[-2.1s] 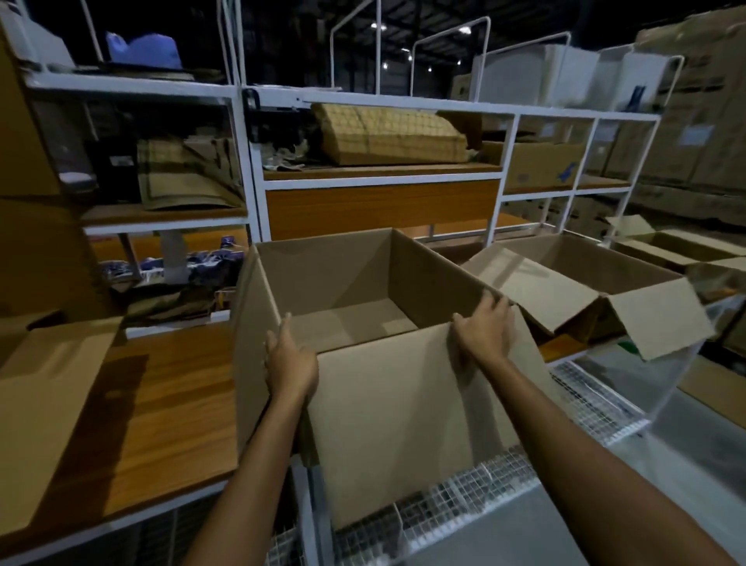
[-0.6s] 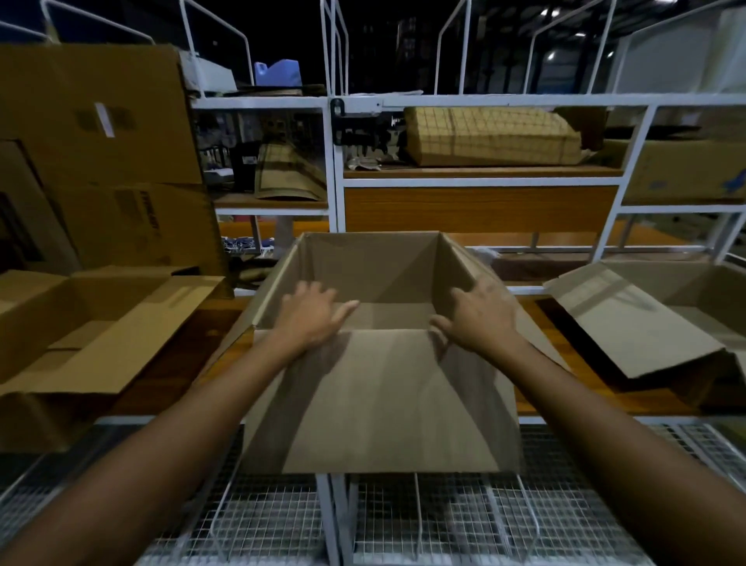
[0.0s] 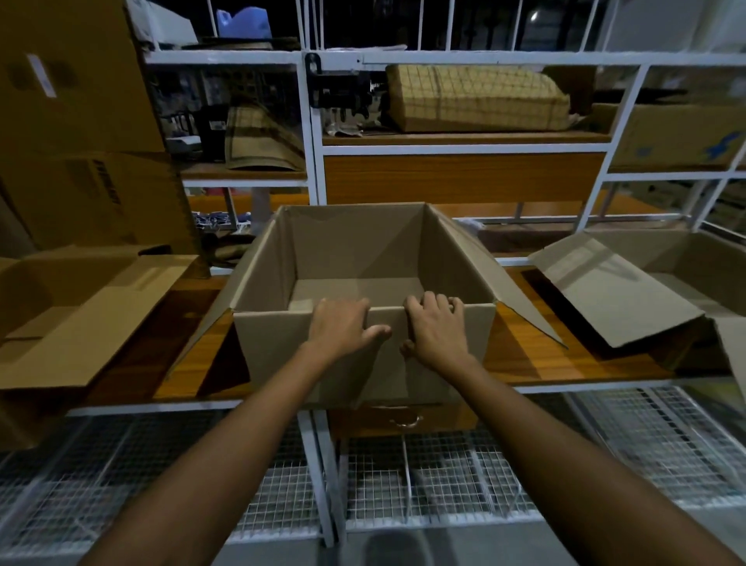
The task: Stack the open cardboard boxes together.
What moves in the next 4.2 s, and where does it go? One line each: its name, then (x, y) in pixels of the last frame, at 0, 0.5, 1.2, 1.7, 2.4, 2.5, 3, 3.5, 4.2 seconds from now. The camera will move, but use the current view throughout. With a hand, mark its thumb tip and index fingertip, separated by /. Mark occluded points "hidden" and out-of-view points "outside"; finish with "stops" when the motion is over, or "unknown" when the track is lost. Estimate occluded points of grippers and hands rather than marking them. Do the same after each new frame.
large grey-brown cardboard box: (361, 298) (356, 307) (375, 368) stops
shallow grey-brown cardboard box: (664, 292) (664, 292) (664, 292) (664, 292) (700, 307) (699, 309) (704, 303) (710, 311) (650, 196)
left hand: (392, 323)/(366, 320) (395, 316)/(379, 284) (719, 422)/(684, 372) outside (729, 306)/(715, 291) (712, 307)/(711, 300) (727, 304)/(726, 322) (686, 314)/(691, 318) (603, 211)/(599, 204)
right hand: (399, 343)/(406, 306) (404, 349)/(418, 294) outside outside outside outside outside outside outside

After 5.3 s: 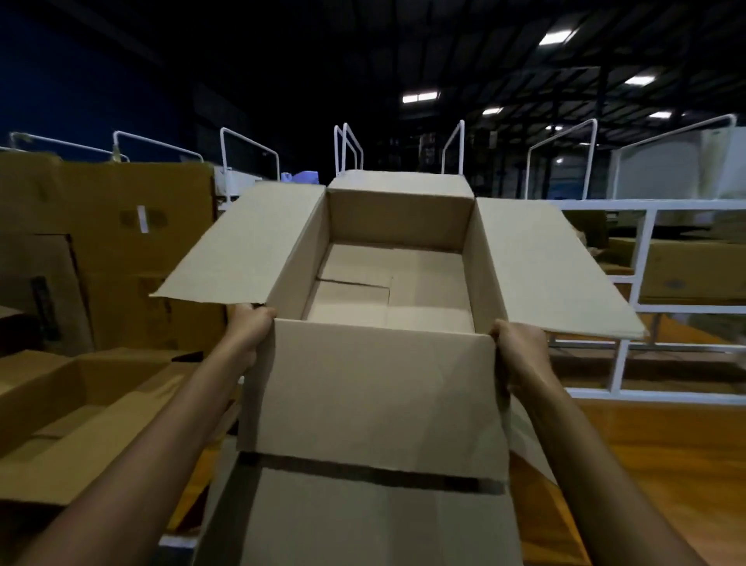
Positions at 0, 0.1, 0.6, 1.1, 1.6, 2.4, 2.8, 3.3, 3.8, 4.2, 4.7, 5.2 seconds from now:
shallow grey-brown cardboard box: (390, 309) (382, 333) (352, 403) (333, 402) (342, 393) (358, 398) (377, 352) stops
shallow yellow-brown cardboard box: (76, 420) (76, 420) (76, 420) (76, 420) (76, 420) (76, 420) (76, 420) (76, 420) (76, 420) (76, 420) (34, 467) (34, 464)
left hand: (275, 313)/(274, 317) (271, 334)/(273, 340) (279, 400)/(267, 402) (330, 442)/(330, 451) (347, 431)/(319, 445) (384, 425)/(375, 402) outside/(271, 496) outside outside outside outside outside
right hand: (493, 329)/(486, 342) (485, 350)/(476, 368) (453, 413)/(464, 422) (375, 452)/(393, 455) (395, 437)/(405, 440) (415, 457)/(425, 437) outside/(429, 507) outside/(131, 557) outside outside/(1, 435) outside/(13, 474) outside/(61, 494)

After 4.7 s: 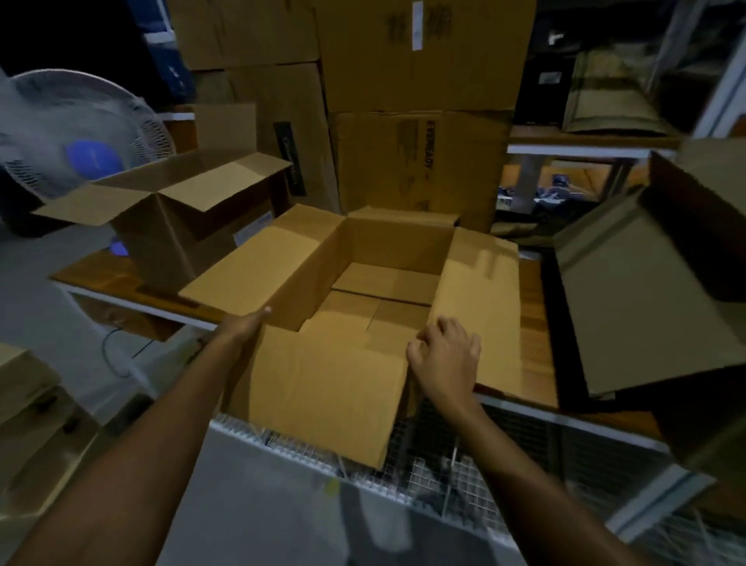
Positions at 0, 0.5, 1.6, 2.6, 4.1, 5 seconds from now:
shallow yellow-brown cardboard box: (367, 321) (330, 323) (579, 298) outside outside outside
left hand: (270, 310)/(248, 328) (264, 329)/(268, 337) (284, 266)/(299, 286) outside outside (732, 380)/(731, 318)
right hand: (410, 342)/(418, 338) (422, 353)/(523, 376) outside unknown

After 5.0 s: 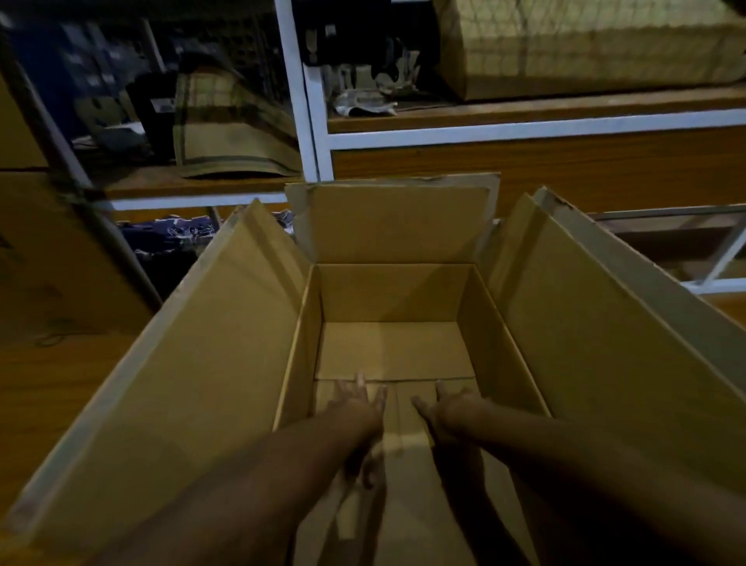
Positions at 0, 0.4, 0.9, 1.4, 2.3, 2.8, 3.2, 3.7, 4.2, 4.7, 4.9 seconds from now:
shallow yellow-brown cardboard box: (394, 356) (387, 342) stops
left hand: (360, 475)/(381, 378) (380, 444)/(379, 368) (514, 416)/(476, 293) unknown
right hand: (452, 441)/(414, 392) (445, 458)/(423, 387) (505, 445)/(493, 321) unknown

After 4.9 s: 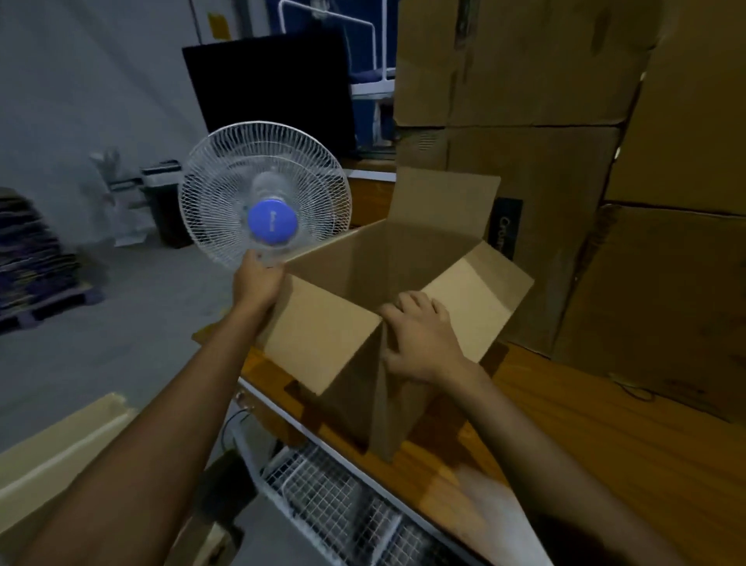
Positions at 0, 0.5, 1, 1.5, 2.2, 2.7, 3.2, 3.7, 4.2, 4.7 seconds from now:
tall cardboard box with white label: (379, 321) (408, 321) (540, 377) outside hidden hidden hidden hidden hidden hidden
left hand: (283, 262)/(272, 258) (330, 264)/(329, 280) (459, 362)/(443, 364) outside unknown
right hand: (377, 346)/(377, 313) (445, 371)/(465, 381) outside unknown

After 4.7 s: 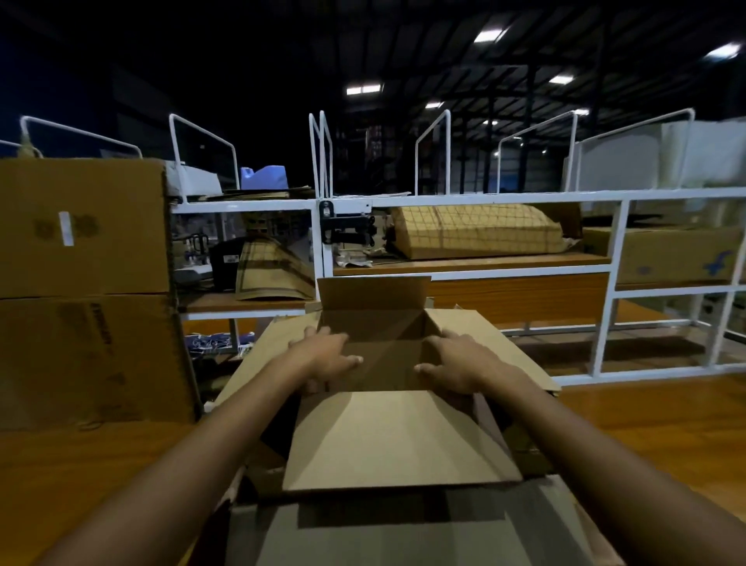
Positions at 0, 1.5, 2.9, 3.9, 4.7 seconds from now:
left hand: (360, 357)/(343, 336) (405, 297)/(398, 274) outside outside outside
right hand: (413, 365)/(422, 343) (429, 309)/(439, 283) outside outside outside

